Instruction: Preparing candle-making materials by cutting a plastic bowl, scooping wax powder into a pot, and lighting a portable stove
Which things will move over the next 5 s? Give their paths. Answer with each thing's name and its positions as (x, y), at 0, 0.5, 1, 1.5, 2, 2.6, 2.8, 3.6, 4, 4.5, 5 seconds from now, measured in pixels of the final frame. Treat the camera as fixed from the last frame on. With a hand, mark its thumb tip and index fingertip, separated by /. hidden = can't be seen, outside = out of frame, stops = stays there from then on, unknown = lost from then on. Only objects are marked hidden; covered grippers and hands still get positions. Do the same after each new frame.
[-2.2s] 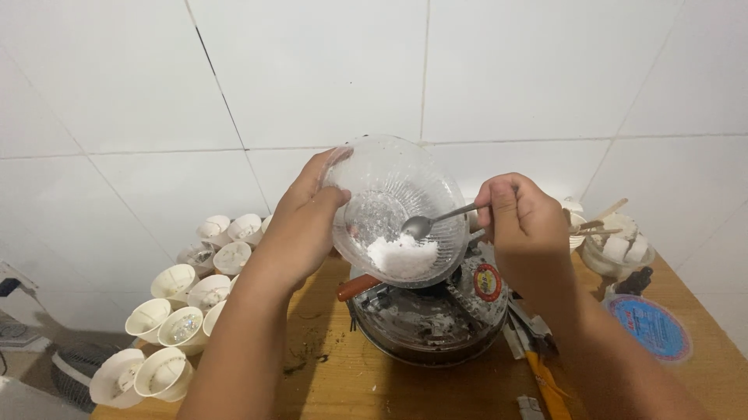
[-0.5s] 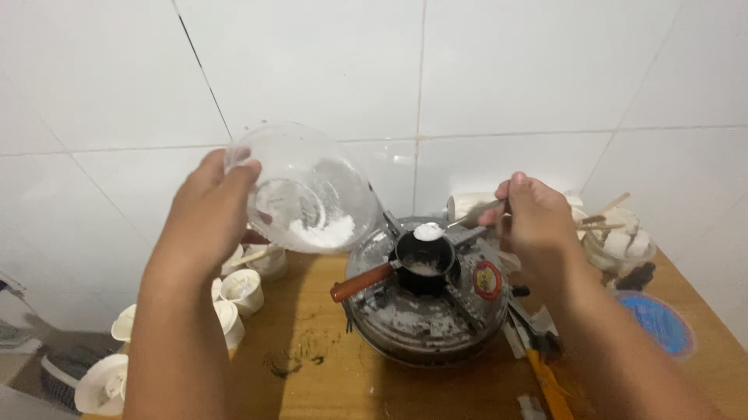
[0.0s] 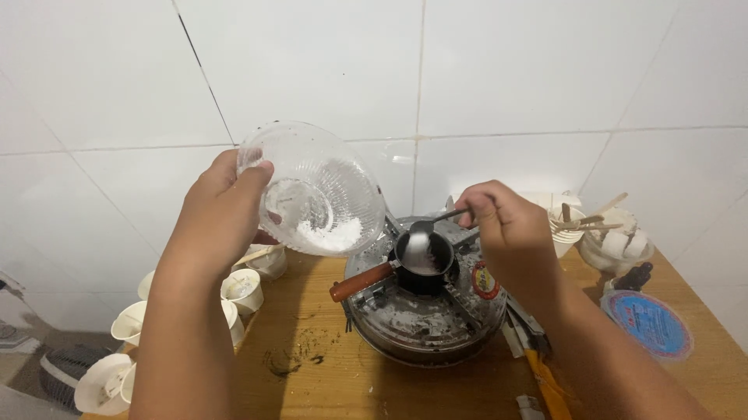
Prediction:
clear ribbed plastic bowl: (311, 189) (350, 195) (377, 199) (373, 200) (379, 206) (303, 190) (283, 208) (312, 237) (224, 320) (267, 358) (267, 355)
metal spoon: (444, 217) (477, 187) (440, 212) (427, 232) (429, 222) (451, 222) (444, 224) (382, 232) (273, 295) (308, 337) (316, 330)
left hand: (273, 164)/(271, 158) (308, 166)/(319, 145) (333, 172)/(336, 147) (330, 164)/(332, 156) (332, 157)/(331, 159) (247, 165)/(245, 167) (217, 190)/(221, 194) (240, 227)/(264, 214) (153, 341)/(143, 307) (195, 388)/(177, 364) (236, 355)/(192, 322)
right hand: (474, 187)/(458, 209) (557, 175)/(526, 189) (498, 184)/(475, 213) (480, 195)/(459, 221) (503, 182)/(476, 210) (502, 183)/(476, 214) (480, 196)/(462, 219) (484, 229)/(468, 196) (566, 286)/(561, 279) (533, 331)/(519, 318) (526, 332)/(517, 314)

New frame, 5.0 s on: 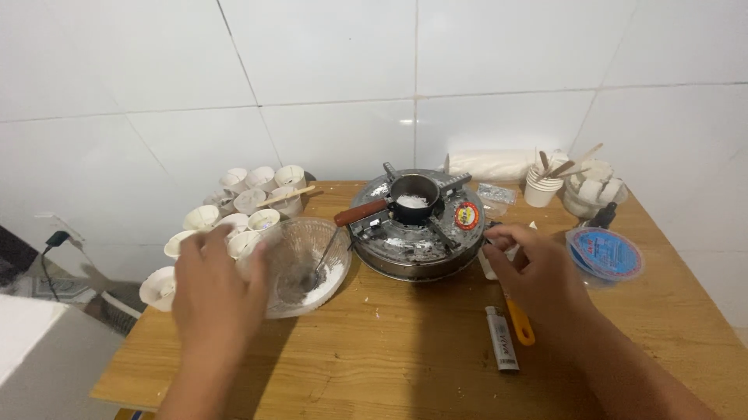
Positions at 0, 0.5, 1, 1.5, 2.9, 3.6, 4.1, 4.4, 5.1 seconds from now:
small metal pot with wooden handle: (414, 198) (414, 198) (414, 198) (411, 197) (398, 184) (453, 267) (449, 324) (454, 324) (446, 322)
yellow-handled knife: (512, 303) (512, 303) (512, 303) hidden hidden hidden hidden hidden (521, 282)
left hand: (260, 248)/(228, 226) (379, 222)/(362, 187) (391, 234)/(369, 196) (366, 233)/(356, 206) (361, 224)/(363, 201) (385, 275)/(399, 255) (389, 321)/(401, 305) (392, 316)/(402, 296) (399, 244)/(401, 234)
right hand: (490, 250)/(486, 238) (482, 264)/(489, 254) (486, 234)/(491, 215) (445, 250)/(470, 205) (459, 267)/(481, 220) (476, 265)/(488, 218) (479, 262)/(488, 226) (481, 263)/(492, 236) (482, 261)/(488, 245)

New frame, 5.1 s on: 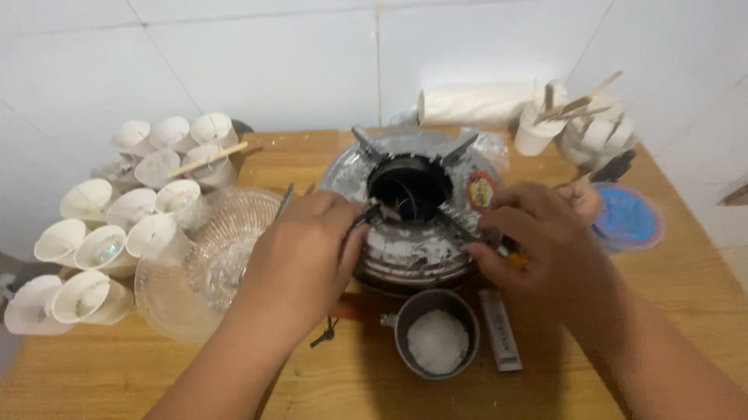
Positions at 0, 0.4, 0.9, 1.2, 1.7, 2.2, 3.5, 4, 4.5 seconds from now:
white paper strip: hidden hidden hidden hidden hidden (513, 267) (640, 188) (375, 254) (327, 227)
yellow-handled knife: (514, 259) (501, 251) (543, 268) stops
left hand: (361, 233)/(364, 217) (350, 229)/(345, 241) (362, 236)/(361, 214) (353, 233)/(360, 212) (360, 238)/(363, 209) (344, 236)/(351, 205) (362, 215)/(350, 177) (419, 313)/(420, 293) (313, 312)/(341, 274)
right hand: (473, 245)/(481, 223) (472, 245)/(483, 235) (539, 195)/(540, 189) (548, 211)/(554, 215) (529, 286)/(529, 283) (538, 240)/(531, 236) (701, 175)/(720, 190) (505, 391)/(472, 299) (534, 262)/(530, 243)

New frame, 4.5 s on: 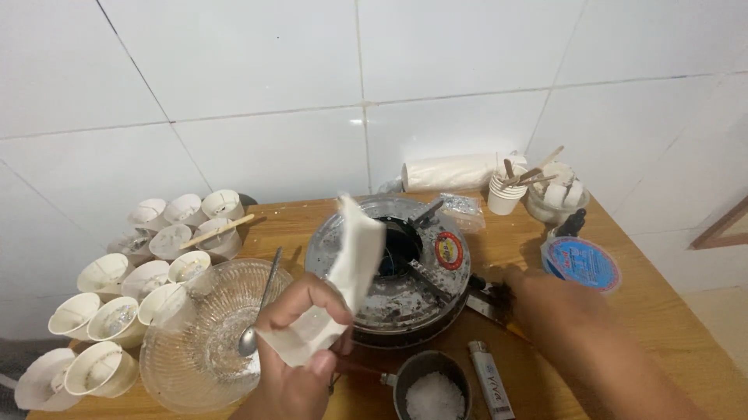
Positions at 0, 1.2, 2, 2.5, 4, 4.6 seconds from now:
white paper strip: (341, 286) (357, 284) (382, 278) (439, 213) (450, 205) (467, 205)
orange-handled scissors: (500, 297) (481, 326) (465, 309) (509, 269) (503, 267) (507, 273)
left hand: (331, 353)/(348, 325) (358, 296)/(316, 317) (374, 290)/(367, 276) (436, 220)/(444, 199) (443, 210)/(458, 187) (453, 208)/(457, 214)
right hand: (516, 311)/(512, 293) (482, 365)/(460, 324) (469, 349)/(437, 315) (494, 296)/(479, 265) (478, 282)/(491, 289) (471, 290)/(495, 300)

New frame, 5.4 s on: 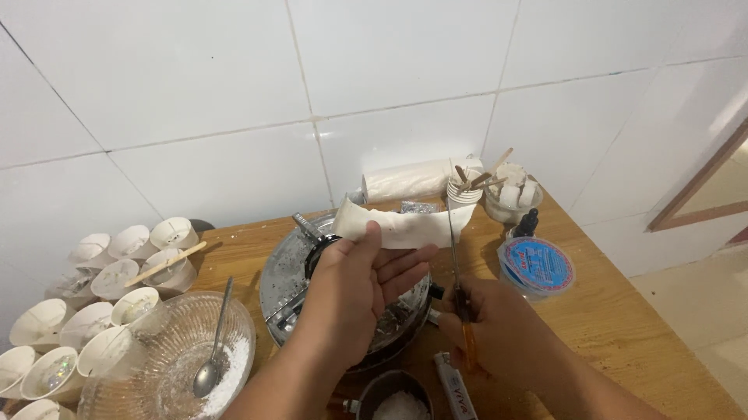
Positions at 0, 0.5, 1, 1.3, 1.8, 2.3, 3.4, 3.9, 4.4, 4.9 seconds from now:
white paper strip: (404, 229) (401, 230) (371, 220) (349, 236) (426, 285) (476, 302) (317, 234) (340, 250) (343, 247) (348, 251)
orange-handled scissors: (458, 294) (456, 293) (466, 279) (456, 289) (514, 253) (540, 236) (417, 337) stops
left hand: (376, 224)/(405, 229) (370, 223)/(405, 231) (355, 216)/(372, 215) (327, 209)/(353, 215) (422, 258)/(408, 277) (475, 333)/(505, 273) (272, 196)/(299, 233) (293, 213)/(315, 212) (298, 211)/(317, 204) (308, 212)/(323, 210)
right hand: (442, 317)/(457, 319) (439, 317)/(458, 321) (438, 298)/(456, 312) (423, 310)/(439, 322) (472, 282)/(472, 269) (505, 256)/(524, 294) (398, 390)/(397, 356) (399, 395)/(390, 371) (395, 390)/(426, 384) (399, 389)/(418, 380)

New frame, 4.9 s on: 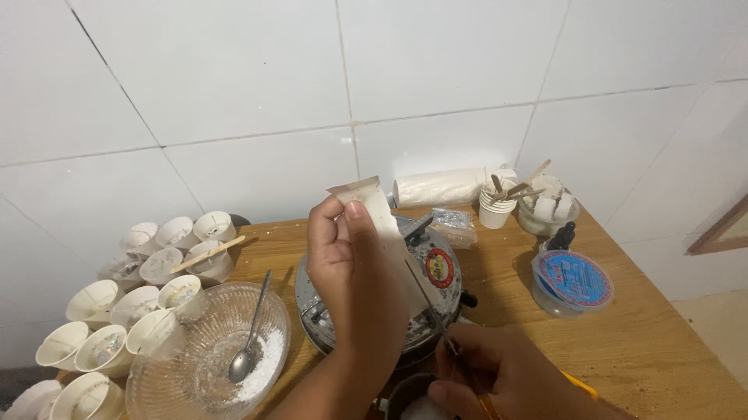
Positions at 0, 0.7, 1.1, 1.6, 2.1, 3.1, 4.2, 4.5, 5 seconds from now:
white paper strip: (388, 246) (386, 246) (394, 250) (406, 245) (409, 243) (427, 256) (436, 275) (440, 280) (444, 283)
orange-handled scissors: (446, 338) (446, 336) (447, 335) (455, 330) (455, 330) (464, 331) (475, 348) (480, 357) (486, 374)
left hand: (352, 207)/(365, 206) (350, 209)/(358, 208) (366, 216)/(379, 201) (373, 206)/(382, 244) (375, 212)/(380, 258) (397, 223)/(403, 266) (399, 212)/(406, 262) (405, 227)/(411, 270) (406, 231)/(412, 271)
right hand: (429, 386)/(447, 380) (436, 371)/(442, 375) (437, 374)/(445, 371) (441, 361)/(454, 366) (442, 360)/(453, 367) (433, 353)/(454, 365) (450, 355)/(441, 351) (425, 366)/(427, 343) (428, 351)/(433, 353)

